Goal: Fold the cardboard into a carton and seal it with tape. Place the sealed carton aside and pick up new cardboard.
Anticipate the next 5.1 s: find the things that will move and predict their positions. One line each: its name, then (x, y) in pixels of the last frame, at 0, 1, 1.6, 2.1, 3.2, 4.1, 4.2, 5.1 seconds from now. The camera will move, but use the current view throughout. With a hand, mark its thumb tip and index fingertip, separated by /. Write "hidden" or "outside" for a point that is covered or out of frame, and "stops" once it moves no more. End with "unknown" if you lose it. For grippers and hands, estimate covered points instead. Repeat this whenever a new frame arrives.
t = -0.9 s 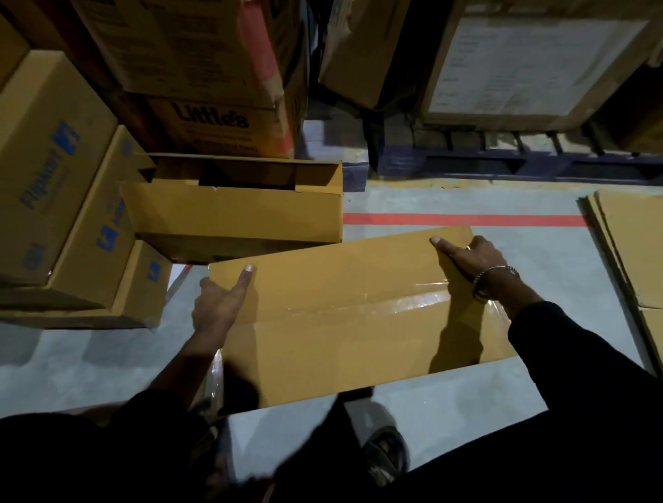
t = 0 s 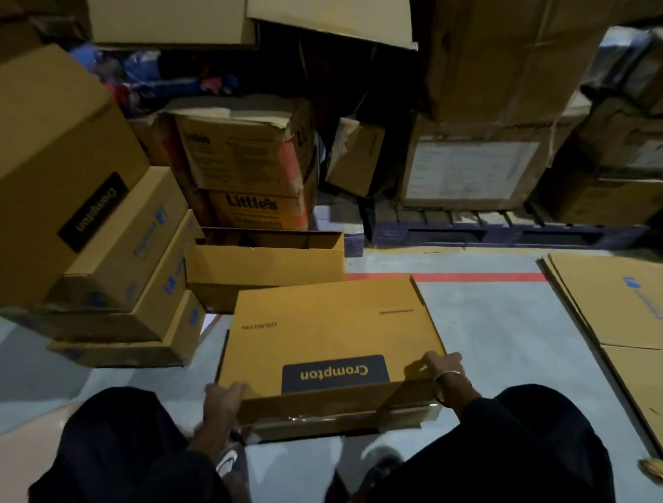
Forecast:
brown Crompton cardboard carton: (331, 358) (319, 348) (320, 345) (319, 348) (322, 350) stops
left hand: (243, 388)/(220, 399) (199, 330)/(212, 356) (211, 344)/(214, 368) (263, 387)/(238, 361) (290, 380)/(262, 370) (283, 337)/(276, 353) (280, 338)/(275, 356) (281, 335)/(270, 321)
right hand: (418, 356)/(441, 369) (429, 286)/(429, 315) (439, 329)/(424, 340) (410, 332)/(418, 321) (380, 369)/(380, 352) (357, 338)/(365, 312) (351, 338)/(365, 315) (357, 341)/(364, 318)

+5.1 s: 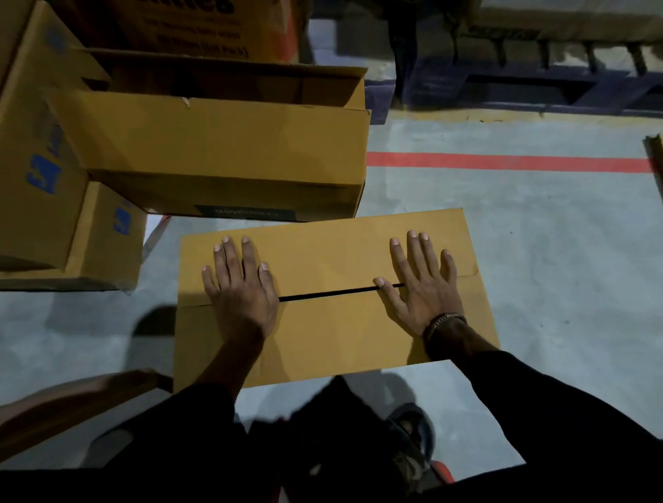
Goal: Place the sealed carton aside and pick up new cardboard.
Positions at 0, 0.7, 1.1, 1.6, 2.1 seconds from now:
brown Crompton cardboard carton: (331, 297) (333, 315) (289, 188) outside (197, 14)
left hand: (261, 268)/(241, 243) (148, 310)/(140, 315) outside outside outside
right hand: (386, 279)/(400, 241) (467, 250)/(490, 275) outside/(626, 151) outside outside/(398, 15)

